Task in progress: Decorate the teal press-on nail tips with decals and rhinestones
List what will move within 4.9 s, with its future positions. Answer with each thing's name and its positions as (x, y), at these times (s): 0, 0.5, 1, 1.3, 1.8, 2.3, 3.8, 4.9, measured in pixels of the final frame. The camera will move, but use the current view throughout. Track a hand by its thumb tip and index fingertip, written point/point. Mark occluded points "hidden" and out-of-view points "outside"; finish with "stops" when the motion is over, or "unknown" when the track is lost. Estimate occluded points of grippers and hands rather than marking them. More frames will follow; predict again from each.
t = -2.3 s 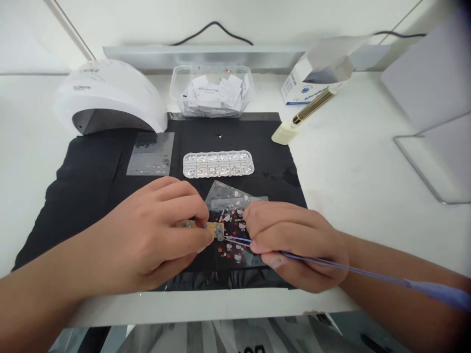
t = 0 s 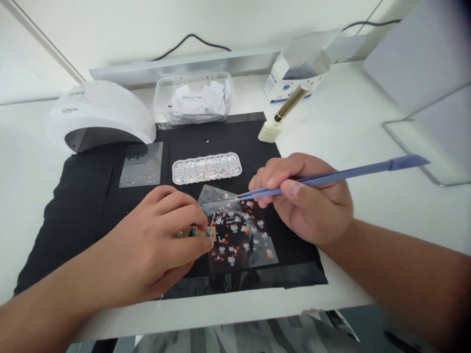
blue tweezers: (333, 177) (336, 177) (329, 178) (317, 175) (306, 169) (316, 208) (274, 176) hidden
clear sheet with few decals: (141, 165) (141, 165) (141, 165) (141, 165) (141, 165) (139, 169) (143, 166) (171, 166)
left hand: (195, 242)/(213, 247) (193, 243)/(211, 249) (118, 159)/(132, 173) (150, 155)/(150, 169) (130, 158)/(127, 146) (123, 164)/(120, 152) (129, 175)/(146, 157) (145, 169)/(164, 155)
right hand: (279, 183)/(272, 190) (283, 182)/(275, 189) (280, 180)/(271, 182) (273, 171)/(264, 172) (272, 160)/(267, 153) (263, 186)/(261, 176) (242, 173)/(221, 164) unknown

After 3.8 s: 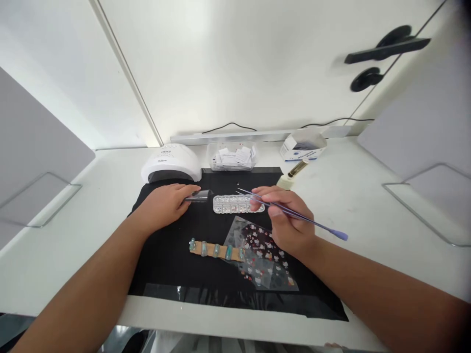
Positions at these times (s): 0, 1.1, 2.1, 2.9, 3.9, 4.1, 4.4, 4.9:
blue tweezers: (291, 212) hidden (297, 230) (284, 231) (283, 226) (283, 225) (282, 224) (283, 228)
clear sheet with few decals: (199, 196) (222, 199) (227, 201) stops
left hand: (188, 201)/(199, 190) (206, 199)/(215, 191) (222, 232)/(226, 207) (223, 229)/(229, 213) (220, 229)/(230, 223) (219, 230)/(231, 224) (220, 231)/(230, 226) (224, 231)/(231, 221)

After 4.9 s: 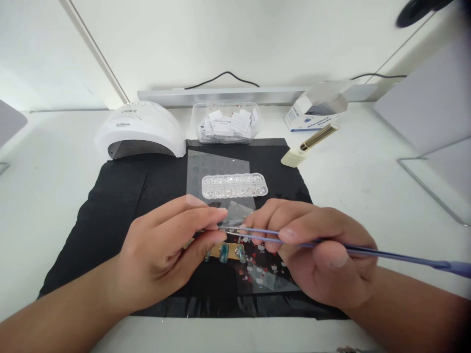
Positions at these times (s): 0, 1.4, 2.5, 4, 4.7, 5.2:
blue tweezers: (346, 249) (342, 261) (334, 254) (356, 254) (342, 244) (338, 237)
left hand: (216, 232)/(227, 218) (217, 237)/(223, 226) (217, 230)/(228, 226) (215, 227)/(227, 221) (213, 231)/(223, 224) (210, 232)/(223, 227)
right hand: (336, 252)/(285, 242) (326, 267)/(282, 252) (330, 261)/(285, 252) (322, 251)/(281, 244) (317, 240)/(281, 245) (321, 237)/(282, 242)

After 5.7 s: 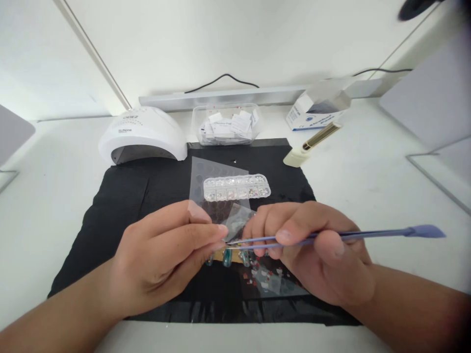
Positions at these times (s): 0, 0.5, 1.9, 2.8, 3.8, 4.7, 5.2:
blue tweezers: (335, 236) (331, 231) (339, 231) (328, 241) (320, 238) (310, 226) (311, 228)
clear sheet with few decals: (219, 196) (218, 197) (205, 190) stops
left hand: (210, 240)/(225, 233) (212, 241)/(228, 235) (207, 212)/(204, 195) (189, 192)/(183, 186) (226, 260)/(226, 257) stops
right hand: (336, 235)/(287, 248) (333, 225)/(285, 245) (310, 214)/(287, 222) (298, 233)/(283, 237) (277, 236)/(262, 239) (267, 222)/(258, 231) (267, 224)/(260, 234)

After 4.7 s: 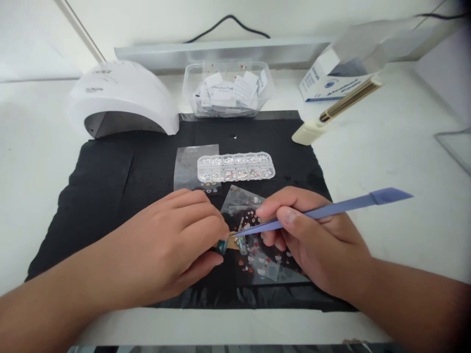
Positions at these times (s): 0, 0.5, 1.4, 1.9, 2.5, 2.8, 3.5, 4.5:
blue tweezers: (324, 212) (327, 215) (324, 223) (319, 223) (331, 228) (333, 231) (334, 231) (346, 219)
left hand: (218, 248)/(220, 245) (216, 247)/(222, 243) (217, 249)/(223, 246) (218, 248)/(223, 245) (218, 250)/(216, 254) (216, 251)/(218, 252) (217, 247)/(221, 252) (219, 249)/(218, 257)
right hand: (269, 206)/(258, 216) (269, 209)/(260, 221) (267, 217)/(255, 231) (265, 217)/(251, 231) (270, 221)/(251, 231) (271, 222)/(252, 230) (270, 223)/(251, 231) (302, 208)/(282, 215)

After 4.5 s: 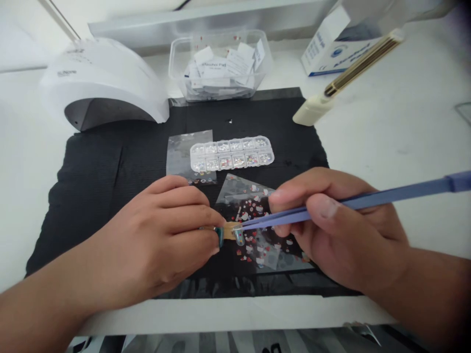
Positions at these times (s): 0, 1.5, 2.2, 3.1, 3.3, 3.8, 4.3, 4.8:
blue tweezers: (355, 203) (365, 180) (374, 153) (325, 165) (346, 166) hidden hidden hidden
clear sheet with few decals: (189, 157) (189, 157) (189, 157) (193, 162) (200, 152) (218, 185) hidden hidden
left hand: (215, 241)/(214, 249) (216, 253)/(228, 241) (199, 244)/(211, 229) (196, 183)/(189, 140) (194, 175)/(197, 155) (197, 208)/(204, 195) (223, 251)/(232, 222) (224, 243)/(239, 221)
right hand: (302, 193)/(279, 202) (307, 166)/(284, 180) (335, 132)/(295, 153) (300, 146)/(265, 163) (324, 144)/(276, 163) unknown

